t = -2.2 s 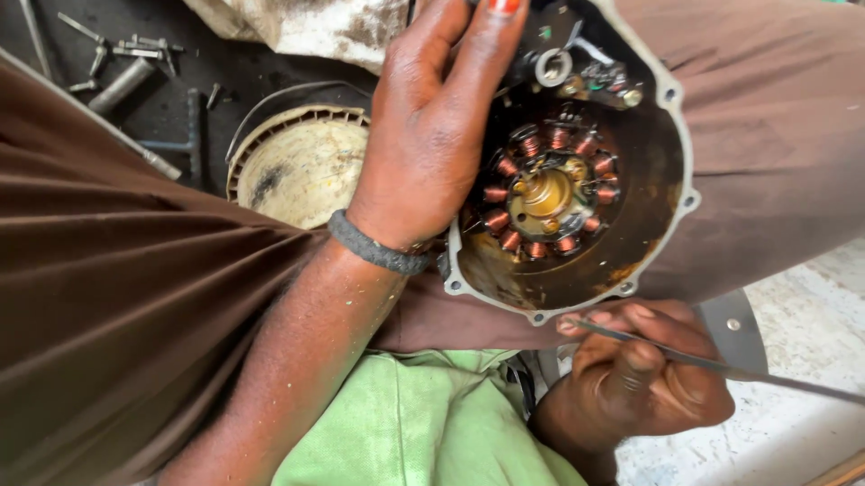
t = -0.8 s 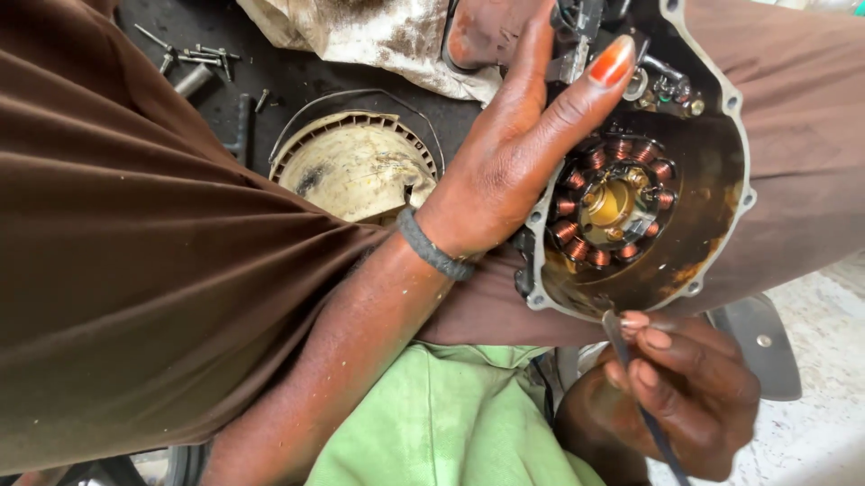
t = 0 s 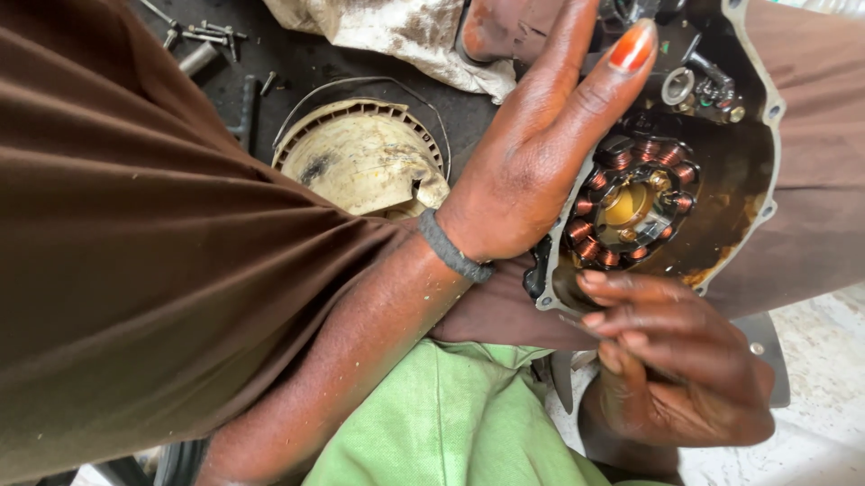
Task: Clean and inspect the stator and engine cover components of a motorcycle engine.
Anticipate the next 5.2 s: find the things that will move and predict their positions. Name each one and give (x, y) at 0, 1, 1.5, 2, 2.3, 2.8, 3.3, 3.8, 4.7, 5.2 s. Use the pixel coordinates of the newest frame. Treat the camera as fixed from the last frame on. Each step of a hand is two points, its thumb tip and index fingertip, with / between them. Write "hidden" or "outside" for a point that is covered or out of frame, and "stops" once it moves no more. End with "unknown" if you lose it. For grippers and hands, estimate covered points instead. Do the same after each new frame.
black engine cover with copper stator: (649, 169) (668, 167) (663, 170) (657, 145) (660, 138) (688, 134) (703, 167) (701, 180) outside outside
thin hacksaw blade: (655, 359) (722, 336) (731, 329) (730, 252) (719, 250) (723, 258) (850, 237) outside outside outside
left hand: (611, 82)/outside (610, 84)/(619, 15) (579, 63)/(594, 20) (587, 70)/(602, 15) (579, 79)/(604, 12) (611, 53)/outside (637, 7)/outside (718, 69)/outside outside outside
right hand: (575, 355)/(601, 347) (642, 292)/(674, 307) (619, 285)/(662, 299) (617, 220)/(664, 227) (623, 217)/(671, 224) (628, 225)/(667, 233) outside unknown

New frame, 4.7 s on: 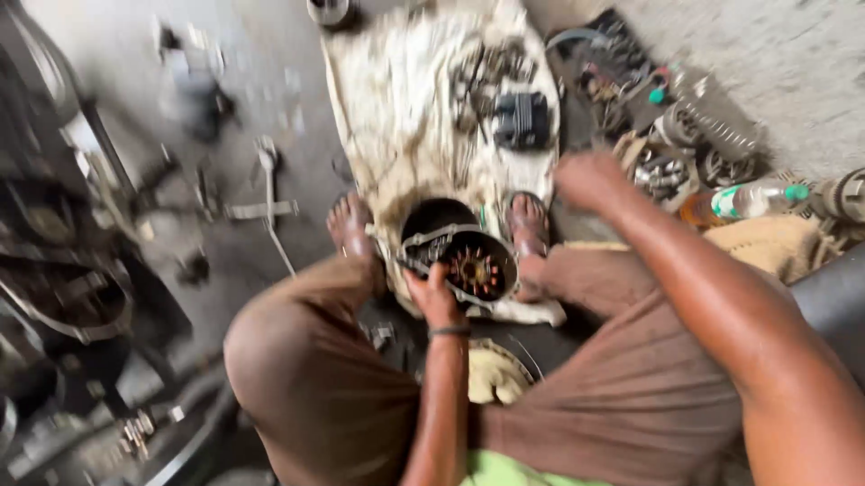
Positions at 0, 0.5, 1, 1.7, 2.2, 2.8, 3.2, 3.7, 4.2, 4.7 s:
black engine cover with copper stator: (462, 263) (432, 213) (415, 223) (405, 227) (412, 237) (418, 220) stops
left hand: (444, 264)/(414, 248) (423, 201)/(390, 183) (402, 224)/(371, 211) (386, 224)/(360, 229) (386, 216)/(364, 233) (396, 202)/(377, 204) (399, 196)/(375, 203) (400, 204)/(379, 206) stops
right hand: (574, 191)/(569, 182) (465, 193)/(467, 197) (441, 213)/(441, 215) (476, 212)/(474, 215) (459, 216)/(450, 219) (431, 259)/(433, 269) (463, 230)/(456, 235) (469, 240)/(468, 240) (475, 249)/(477, 253) (469, 246)/(473, 252)

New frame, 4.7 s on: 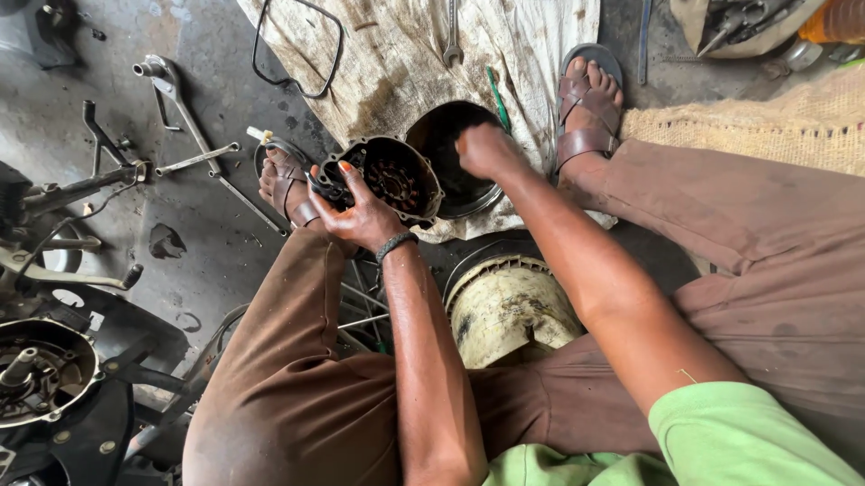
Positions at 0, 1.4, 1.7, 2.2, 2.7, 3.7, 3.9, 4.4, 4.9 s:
black engine cover with copper stator: (383, 181) (376, 195) (379, 200) (392, 189) (399, 198) (403, 207) (389, 195) (412, 202) (443, 209)
left hand: (342, 164)/(320, 167) (338, 177)/(303, 181) (344, 181)/(321, 183) (351, 170)/(317, 184) (364, 174)/(346, 171) (358, 188)/(360, 186) (343, 191)/(349, 197) (372, 180)/(369, 179) (407, 176)/(403, 177)
right hand: (464, 150)/(471, 156) (433, 141)/(424, 148) (411, 166)/(387, 167) (481, 130)/(482, 123) (481, 137)/(483, 135) (398, 176)/(383, 174) (405, 203)/(381, 198) (492, 122)/(496, 105) (476, 119)/(479, 111)

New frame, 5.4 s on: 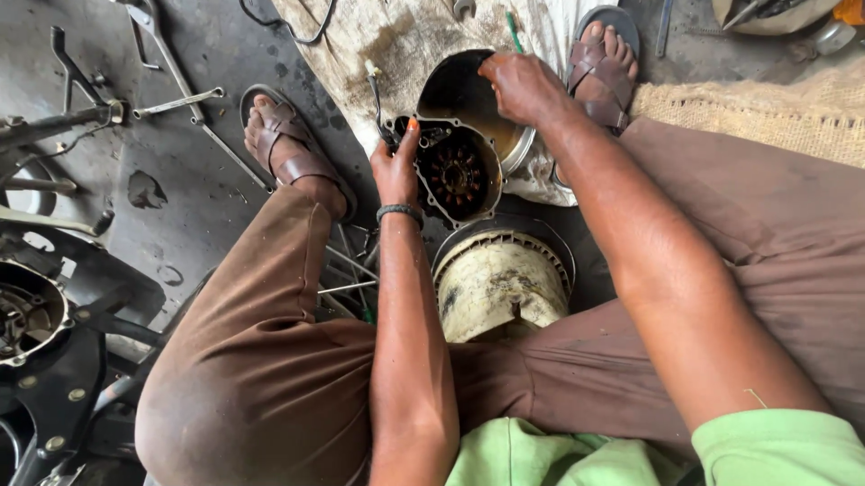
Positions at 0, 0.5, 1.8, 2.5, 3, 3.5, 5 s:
black engine cover with copper stator: (449, 169) (449, 167) (449, 163) (492, 178) (470, 178) (460, 180) (380, 240)
left hand: (412, 126)/(411, 130) (412, 123)/(412, 124) (377, 125)/(407, 141) (430, 129)/(449, 114) (402, 133)/(421, 100) (393, 138)/(403, 102) (338, 289)/(286, 225)
right hand: (507, 85)/(485, 70) (483, 82)/(460, 71) (430, 138)/(441, 154) (376, 174)/(382, 192) (414, 247)/(426, 270) (440, 288)/(469, 308) (436, 153)/(441, 138)

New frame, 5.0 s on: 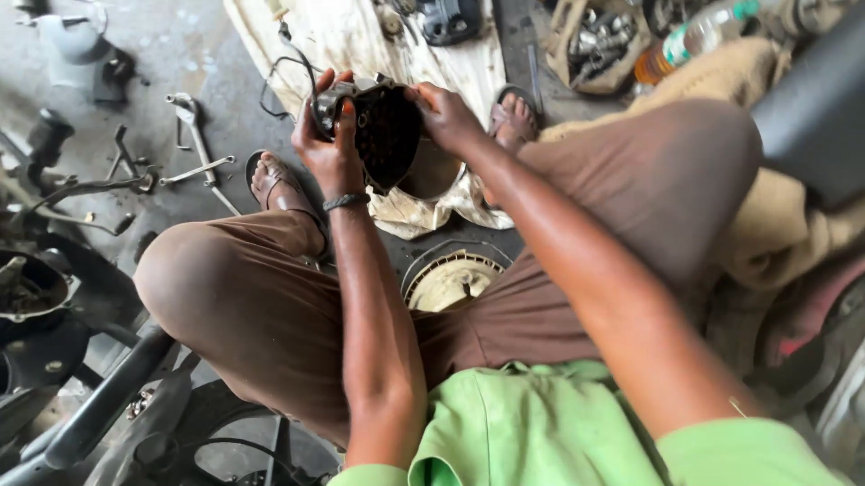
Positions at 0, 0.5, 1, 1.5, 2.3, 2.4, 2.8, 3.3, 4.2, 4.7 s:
black engine cover with copper stator: (372, 131) (417, 104) (451, 115) (398, 135) (395, 141) (396, 137) (415, 120) (408, 128) (366, 108) (380, 98)
left hand: (350, 100)/(327, 73) (435, 83)/(405, 56) (473, 117)/(450, 76) (406, 113)/(369, 96) (385, 128)/(347, 132) (390, 128)/(351, 126) (435, 127)/(396, 86) (421, 137)/(381, 101) (338, 129)/(357, 119) (368, 108)/(356, 82)
right hand: (406, 94)/(410, 99) (443, 86)/(415, 90) (459, 108)/(415, 108) (457, 111)/(419, 127) (458, 109)/(426, 128) (462, 109)/(424, 126) (460, 114)/(420, 124) (460, 122)/(420, 130) (435, 71)/(410, 72) (462, 137)/(430, 110)

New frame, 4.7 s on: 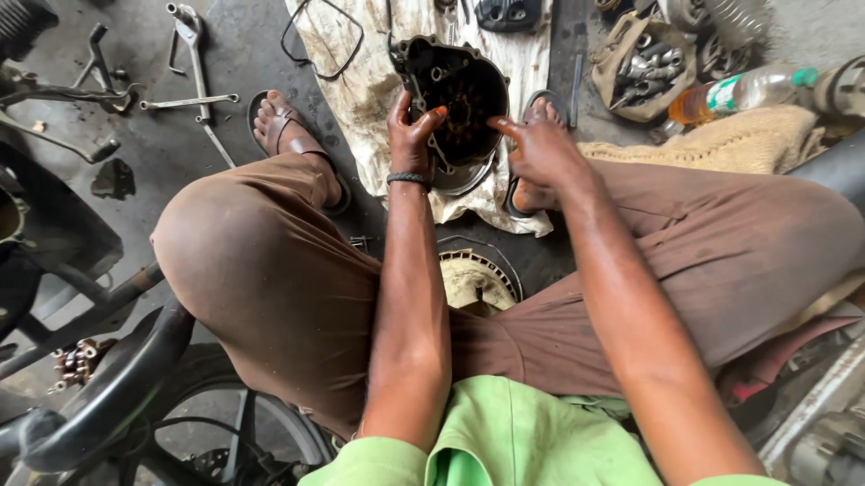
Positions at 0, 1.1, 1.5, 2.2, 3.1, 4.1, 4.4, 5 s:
black engine cover with copper stator: (453, 101) (424, 100) (442, 107) (445, 114) (454, 132) (460, 133) (459, 125) (457, 126)
green toothbrush: (497, 107) (497, 107) (491, 93) (456, 124) (466, 129) (484, 147) (482, 137) (479, 116)
left hand: (441, 111)/(428, 77) (422, 100)/(405, 85) (441, 111)/(428, 88) (453, 117)/(431, 94) (444, 128)/(443, 119) (454, 129)/(448, 111) (452, 125)/(446, 111) (449, 122)/(445, 107)
right hand: (526, 158)/(496, 122) (507, 95)/(505, 93) (492, 97)/(503, 92) (469, 119)/(472, 118) (477, 135)/(477, 132) (484, 145)/(492, 149) (478, 165)/(478, 167) (482, 115)/(487, 118)

